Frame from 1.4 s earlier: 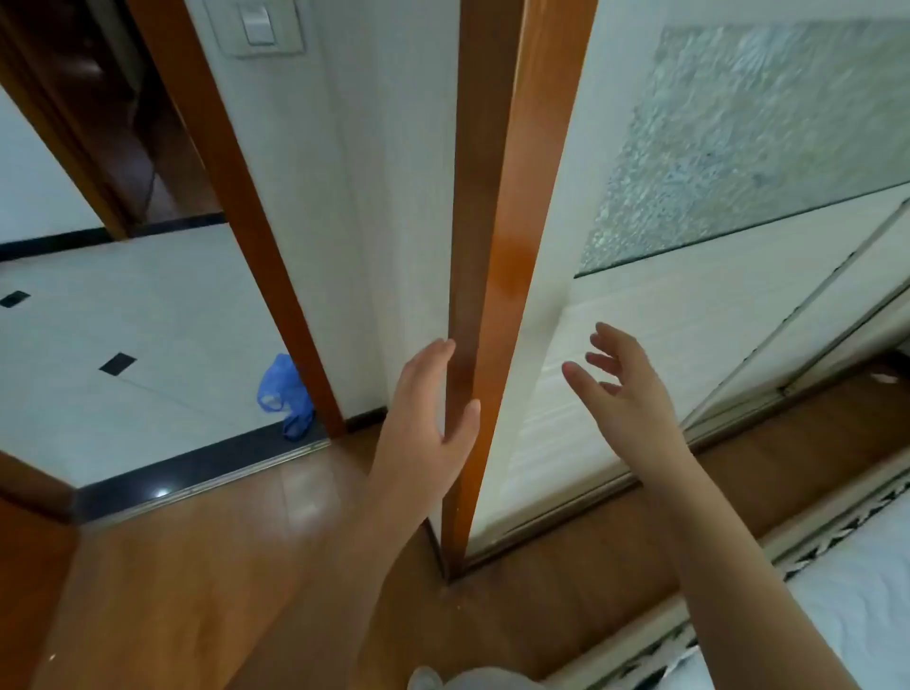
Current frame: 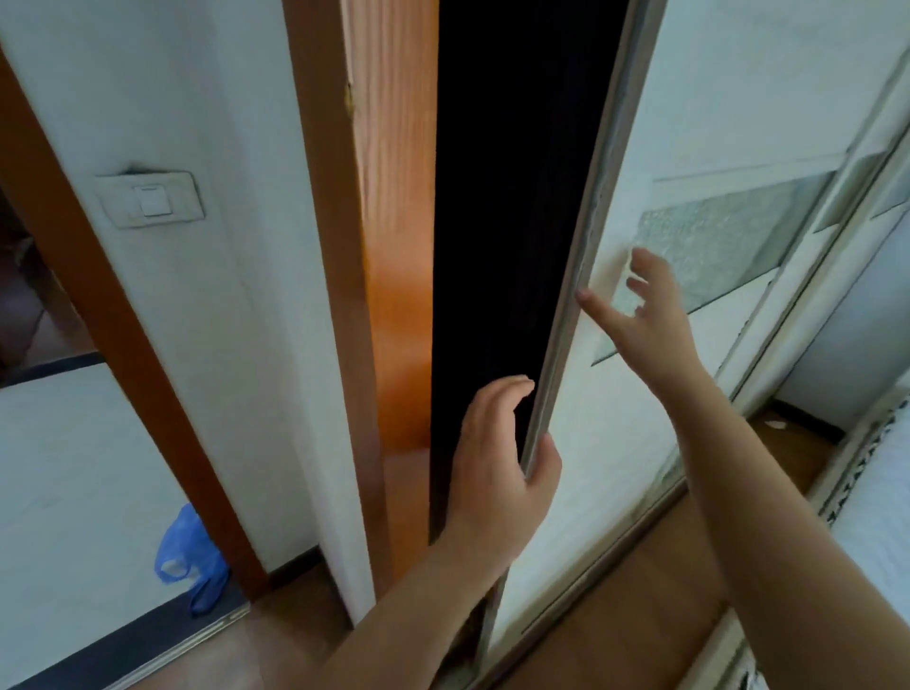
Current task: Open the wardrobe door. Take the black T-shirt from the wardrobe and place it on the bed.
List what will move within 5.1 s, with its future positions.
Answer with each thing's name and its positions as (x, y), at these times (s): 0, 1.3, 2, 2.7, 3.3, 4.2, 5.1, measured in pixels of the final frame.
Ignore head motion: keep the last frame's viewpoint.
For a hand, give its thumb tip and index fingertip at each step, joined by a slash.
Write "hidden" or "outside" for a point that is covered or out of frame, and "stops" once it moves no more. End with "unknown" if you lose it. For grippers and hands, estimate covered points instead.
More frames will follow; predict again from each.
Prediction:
white sliding wardrobe door: (725, 249) (823, 169) (859, 157) (865, 168) (878, 196) stops
left hand: (552, 422)/(533, 374) (735, 255)/(686, 265) (789, 229)/(751, 239) (765, 260)/(748, 241) (638, 279)/(634, 266) (482, 41)/outside (482, 42)/outside
right hand: (579, 288)/(631, 247) (712, 159)/(761, 144) (783, 145)/(819, 139) (786, 146)/(826, 138) (667, 283)/(662, 273) (431, 17)/outside outside

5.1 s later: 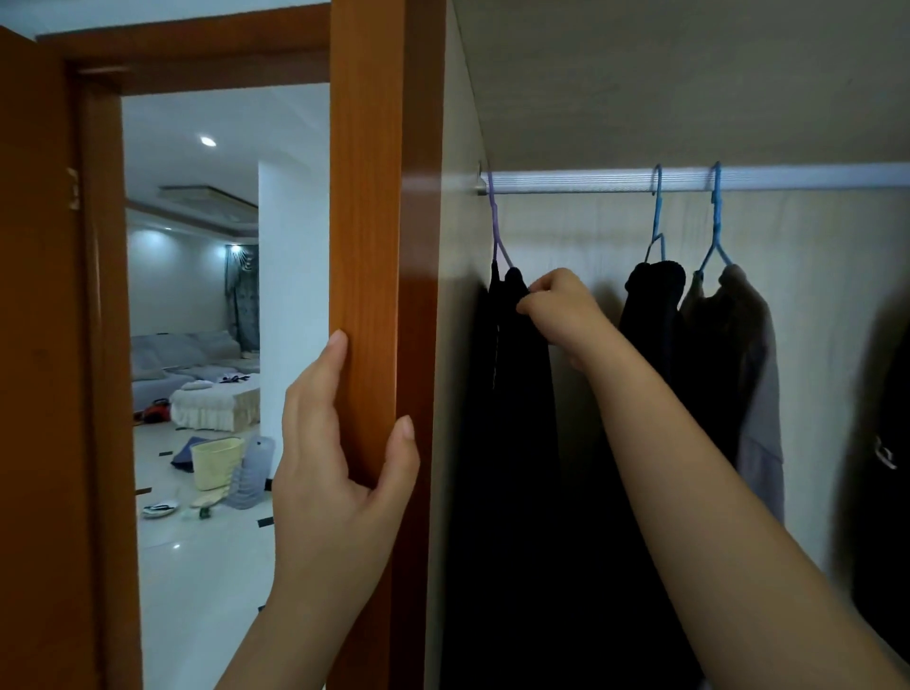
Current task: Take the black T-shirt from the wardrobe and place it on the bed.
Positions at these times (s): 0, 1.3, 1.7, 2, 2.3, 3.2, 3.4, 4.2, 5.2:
black T-shirt on purple hanger: (512, 498) (588, 635) outside outside outside hidden hidden hidden hidden
left hand: (421, 427)/(358, 318) (402, 420)/(336, 333) (402, 434)/(355, 347) (394, 464)/(345, 350) (371, 522)/(328, 359) unknown
right hand: (524, 301)/(527, 301) (628, 415)/(611, 440) outside outside unknown

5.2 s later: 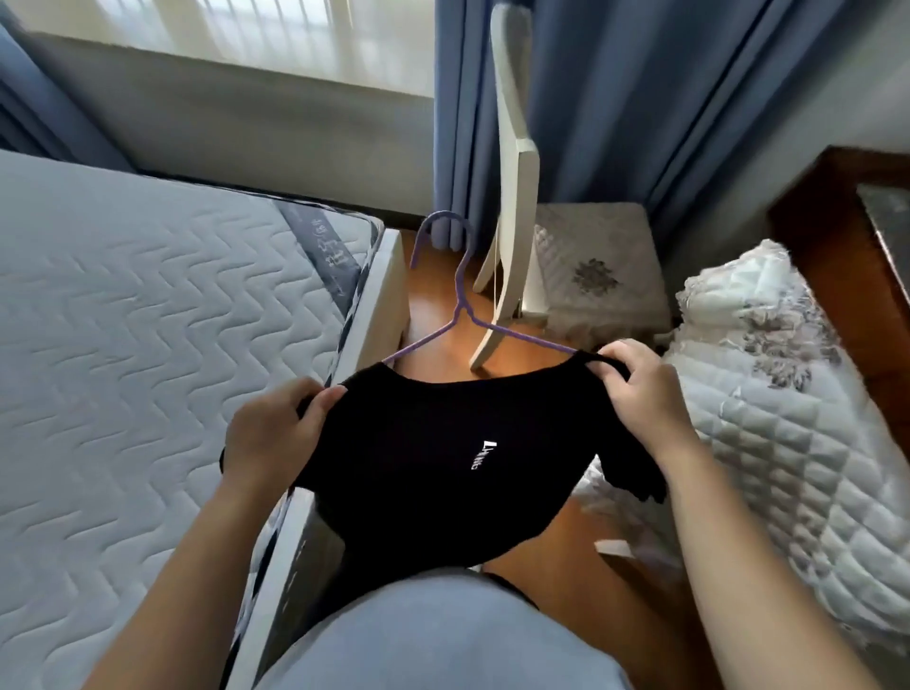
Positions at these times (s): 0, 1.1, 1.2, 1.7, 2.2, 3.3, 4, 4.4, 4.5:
black T-shirt on purple hanger: (455, 469) (299, 251) (297, 239) (294, 203) (278, 243) (265, 275) (277, 275) stops
left hand: (334, 383)/(324, 397) (190, 225)/(200, 244) (188, 212)/(200, 225) (185, 184)/(196, 195) (145, 239)/(153, 245) (153, 279)/(143, 288) (241, 288)/(240, 299) (292, 306)/(294, 309) (301, 325)/(303, 326)
right hand: (593, 365)/(593, 364) (305, 131)/(306, 133) (293, 126)/(295, 129) (255, 96)/(263, 98) (222, 148)/(226, 155) (225, 187)/(227, 181) (319, 203)/(326, 207) (344, 205)/(351, 210) (343, 197)/(348, 201)

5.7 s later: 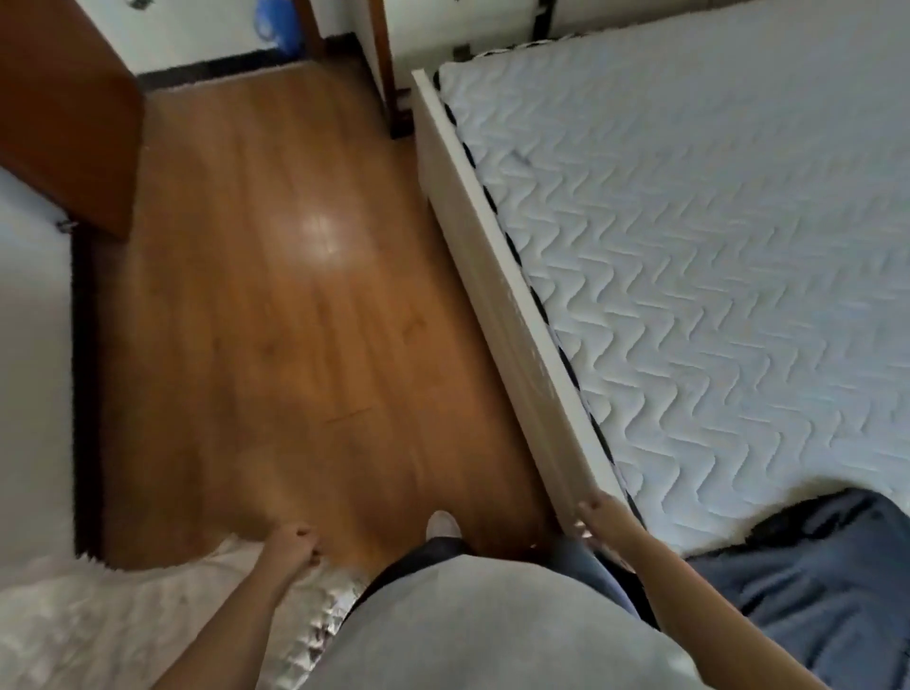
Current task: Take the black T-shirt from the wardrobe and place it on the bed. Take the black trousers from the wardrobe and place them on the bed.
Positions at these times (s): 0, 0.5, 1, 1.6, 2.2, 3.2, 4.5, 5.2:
left hand: (314, 535)/(322, 545) (315, 455)/(319, 465) (344, 146)/(354, 149) outside outside outside outside outside
right hand: (582, 508)/(576, 517) (560, 343)/(561, 353) (511, 166)/(508, 175) outside outside outside outside outside

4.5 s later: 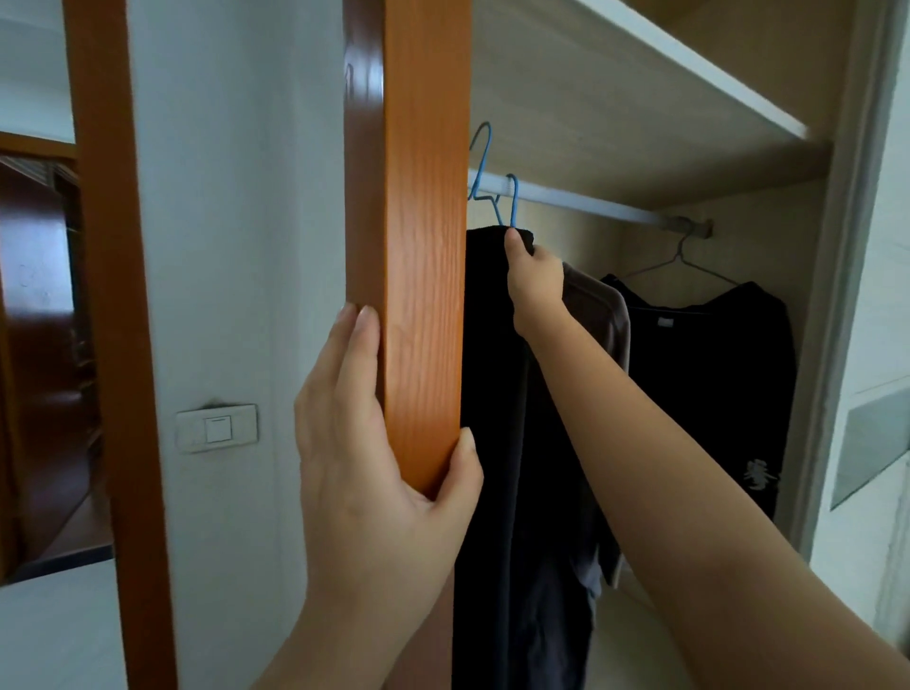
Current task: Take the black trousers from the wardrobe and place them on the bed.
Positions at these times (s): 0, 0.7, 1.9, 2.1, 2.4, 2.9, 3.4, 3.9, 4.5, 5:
black trousers on blue hanger: (498, 477) outside hidden hidden hidden hidden hidden hidden hidden hidden
left hand: (474, 432)/(376, 302) (658, 633)/(666, 563) unknown
right hand: (510, 231)/(502, 257) outside unknown

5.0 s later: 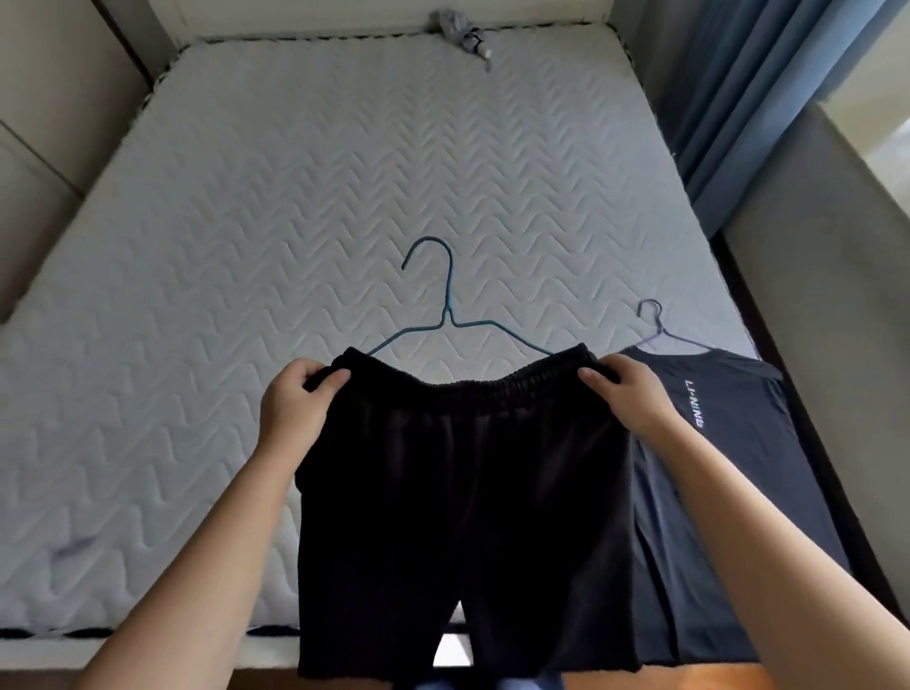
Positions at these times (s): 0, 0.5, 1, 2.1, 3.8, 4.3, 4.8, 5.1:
black trousers on blue hanger: (462, 526) (480, 488) (476, 497) (477, 427) (461, 426) stops
left hand: (345, 366)/(335, 373) (401, 344)/(393, 350) (405, 363)/(396, 368) (407, 318)/(397, 322) outside unknown
right hand: (579, 366)/(582, 370) (554, 353)/(556, 356) (541, 372)/(546, 376) (528, 321)/(531, 326) (600, 648)/(594, 638) outside outside outside

